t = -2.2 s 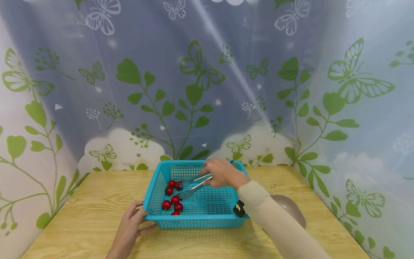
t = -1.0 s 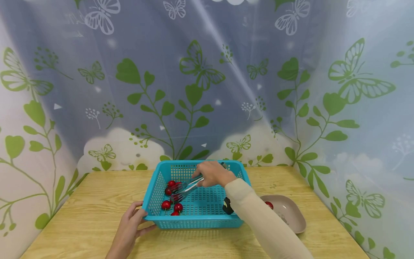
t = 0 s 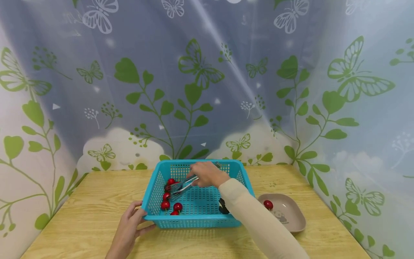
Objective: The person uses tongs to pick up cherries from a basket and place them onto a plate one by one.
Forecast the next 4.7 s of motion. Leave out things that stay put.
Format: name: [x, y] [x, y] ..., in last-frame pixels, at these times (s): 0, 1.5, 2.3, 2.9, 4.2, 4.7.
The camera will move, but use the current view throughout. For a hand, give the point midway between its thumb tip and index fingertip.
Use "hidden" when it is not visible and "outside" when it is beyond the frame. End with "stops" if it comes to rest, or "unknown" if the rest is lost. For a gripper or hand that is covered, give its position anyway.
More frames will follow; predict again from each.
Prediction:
metal tongs: [188, 183] [188, 180] [188, 182] [190, 174] [223, 166] [237, 165]
red cherry: [167, 196] [170, 192] [171, 195] [170, 183] [197, 171] [208, 168]
right hand: [190, 179] [192, 176] [190, 180] [194, 172] [225, 165] [237, 163]

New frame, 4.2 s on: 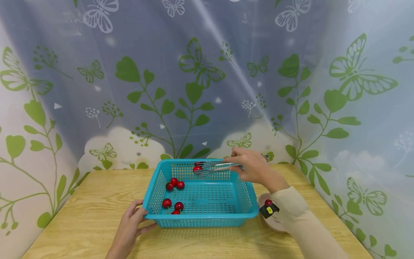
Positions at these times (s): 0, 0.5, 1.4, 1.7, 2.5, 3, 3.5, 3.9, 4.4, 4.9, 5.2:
metal tongs: [224, 165] [238, 164] [254, 166] [261, 166] [267, 168] [275, 170] [286, 175] [295, 181] [306, 189] [308, 193] [309, 197]
red cherry: [197, 170] [209, 167] [225, 167] [230, 168] [235, 168] [243, 170] [252, 174] [262, 180] [274, 188] [276, 193] [278, 196]
right hand: [226, 164] [238, 162] [255, 164] [260, 165] [264, 167] [273, 169] [282, 173] [291, 180] [302, 187] [303, 191] [303, 194]

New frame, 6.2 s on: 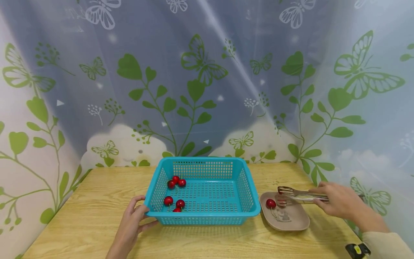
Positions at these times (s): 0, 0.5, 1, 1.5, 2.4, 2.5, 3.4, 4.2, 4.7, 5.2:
metal tongs: [311, 196] [308, 187] [288, 175] [266, 170] [236, 167] [233, 167] [215, 175] [203, 183] [197, 188] [194, 190]
right hand: [304, 195] [301, 187] [280, 174] [260, 169] [234, 166] [232, 166] [217, 172] [206, 179] [200, 185] [196, 188]

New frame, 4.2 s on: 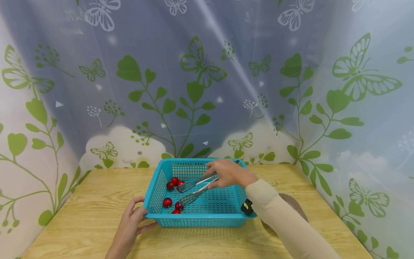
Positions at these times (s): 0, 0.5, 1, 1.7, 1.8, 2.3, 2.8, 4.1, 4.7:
metal tongs: [202, 184] [196, 190] [193, 191] [191, 189] [192, 187] [197, 178] [205, 173] [235, 165] [250, 167]
red cherry: [176, 212] [176, 212] [174, 211] [174, 205] [173, 202] [176, 193] [182, 186] [207, 173] [220, 174]
right hand: [205, 181] [199, 186] [195, 189] [195, 186] [195, 185] [199, 176] [207, 171] [236, 164] [249, 167]

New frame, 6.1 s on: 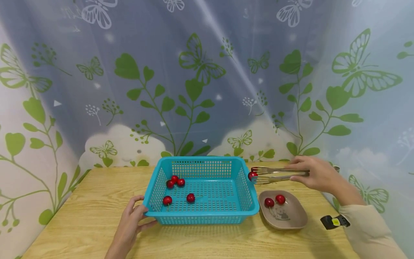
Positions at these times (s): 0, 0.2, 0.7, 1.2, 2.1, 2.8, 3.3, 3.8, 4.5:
metal tongs: [288, 173] [294, 175] [303, 183] [309, 192] [309, 198] [309, 192] [298, 179] [272, 170] [239, 167]
red cherry: [253, 176] [257, 176] [266, 185] [275, 194] [280, 200] [273, 216] stops
right hand: [284, 172] [289, 174] [296, 181] [302, 189] [305, 198] [302, 191] [290, 177] [267, 168] [239, 164]

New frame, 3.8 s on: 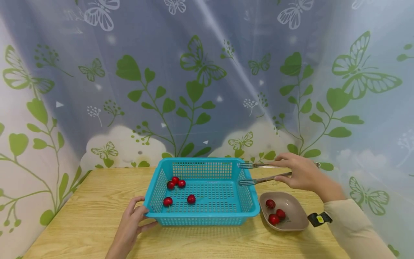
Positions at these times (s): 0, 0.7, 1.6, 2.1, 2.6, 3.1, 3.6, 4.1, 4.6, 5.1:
metal tongs: [273, 171] [240, 169] [221, 174] [212, 180] [209, 182] [208, 184] [210, 179] [218, 171] [231, 167] [241, 167]
dark red cherry: [191, 199] [191, 199] [191, 199] [191, 199] [191, 199] [191, 198] [191, 190] [195, 181] [205, 176] [214, 174]
right hand: [268, 169] [239, 165] [221, 171] [213, 177] [210, 179] [208, 182] [210, 178] [218, 169] [230, 167] [240, 166]

